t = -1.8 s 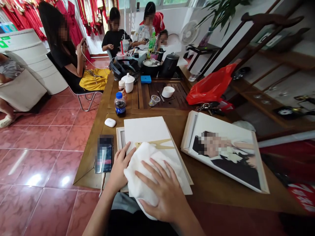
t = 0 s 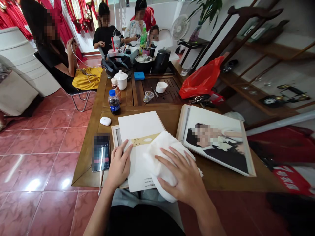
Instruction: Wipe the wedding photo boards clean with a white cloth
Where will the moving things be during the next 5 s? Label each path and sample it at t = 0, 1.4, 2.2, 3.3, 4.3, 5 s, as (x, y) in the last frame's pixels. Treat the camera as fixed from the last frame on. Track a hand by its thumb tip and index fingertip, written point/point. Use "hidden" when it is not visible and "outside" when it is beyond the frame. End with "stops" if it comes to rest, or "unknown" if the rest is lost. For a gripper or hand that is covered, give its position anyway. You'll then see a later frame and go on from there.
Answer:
white cloth: (170, 164) (172, 163) (169, 164) (152, 167) (137, 131) (156, 128)
right hand: (160, 174)/(155, 157) (161, 174)/(157, 157) (157, 173)/(153, 156) (144, 182)/(137, 162) (130, 145)/(122, 132) (151, 140)/(143, 129)

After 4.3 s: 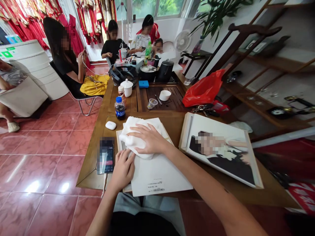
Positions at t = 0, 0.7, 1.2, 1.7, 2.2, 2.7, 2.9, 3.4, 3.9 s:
white cloth: (142, 136) (160, 134) (168, 154) (167, 157) (149, 130) (149, 140) (152, 145) (165, 167) (158, 136)
right hand: (134, 149)/(127, 136) (155, 145)/(147, 134) (166, 174)/(152, 160) (166, 171)/(159, 159) (142, 137)/(138, 128) (148, 153)/(138, 145) (153, 160)/(140, 150) (167, 190)/(149, 177) (155, 142)/(148, 133)

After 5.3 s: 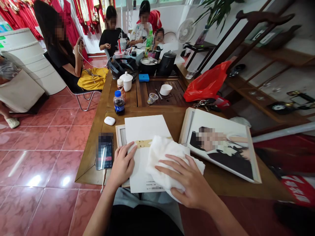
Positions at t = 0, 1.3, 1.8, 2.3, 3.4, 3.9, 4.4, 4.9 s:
white cloth: (172, 165) (169, 160) (180, 170) (168, 158) (166, 158) (178, 170) (167, 139) (159, 130)
right hand: (171, 185)/(156, 169) (163, 173)/(155, 159) (177, 185)/(167, 169) (160, 169)/(151, 156) (159, 168)/(150, 156) (171, 184)/(163, 169) (167, 136)/(162, 128) (153, 136)/(147, 128)

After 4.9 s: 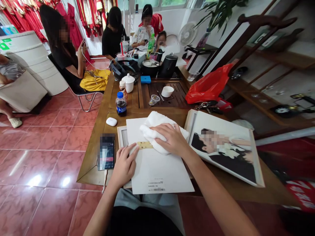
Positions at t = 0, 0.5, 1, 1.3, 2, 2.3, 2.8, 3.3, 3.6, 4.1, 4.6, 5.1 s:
white cloth: (161, 131) (167, 141) (166, 174) (178, 159) (150, 131) (163, 129) (164, 134) (168, 149) (174, 168) (236, 140) (230, 144) (230, 144)
right hand: (155, 137)/(149, 129) (159, 155)/(152, 144) (166, 207)/(152, 182) (184, 163)/(173, 147) (141, 137)/(135, 129) (153, 133)/(148, 125) (158, 142)/(150, 134) (162, 169)/(153, 157) (178, 192)/(163, 171) (216, 141)/(211, 129) (181, 175)/(178, 160) (163, 187)/(152, 177)

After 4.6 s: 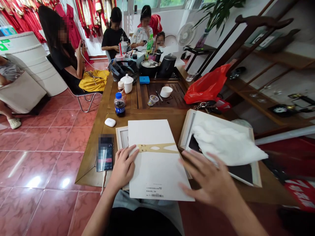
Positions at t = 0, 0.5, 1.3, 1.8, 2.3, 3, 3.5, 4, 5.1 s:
dark wedding photo board with white back: (156, 156) (155, 155) (159, 157) (167, 156) (236, 162) (183, 180) (163, 168) (163, 166) (157, 158)
left hand: (130, 160)/(141, 150) (130, 160)/(140, 150) (131, 157)/(132, 143) (132, 158)/(138, 148) (134, 158)/(141, 152) unknown
right hand: (180, 176)/(177, 161) (162, 188)/(151, 177) (162, 192)/(154, 181) (180, 195)/(174, 183) (226, 192)/(239, 180) (241, 189)/(226, 184) (203, 165)/(197, 163) unknown

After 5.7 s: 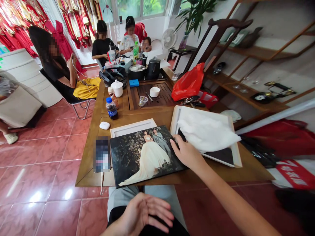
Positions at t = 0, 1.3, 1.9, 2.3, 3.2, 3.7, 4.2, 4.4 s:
white cloth: (207, 133) (154, 146) (151, 136) (155, 137) (151, 137) (153, 152) (146, 139) (149, 145)
left hand: (150, 193)/(168, 208) (133, 156)/(135, 146) (136, 159)/(136, 145) (136, 157)/(135, 145) (133, 156)/(136, 145) (134, 156)/(135, 145) (134, 156)/(135, 146) (132, 154)/(133, 143)
right hand: (172, 141)/(170, 137) (166, 164)/(156, 151) (152, 151)/(144, 139) (156, 154)/(149, 143) (151, 150)/(143, 137) (157, 172)/(142, 156) (146, 154)/(138, 142) (151, 162)/(141, 149)

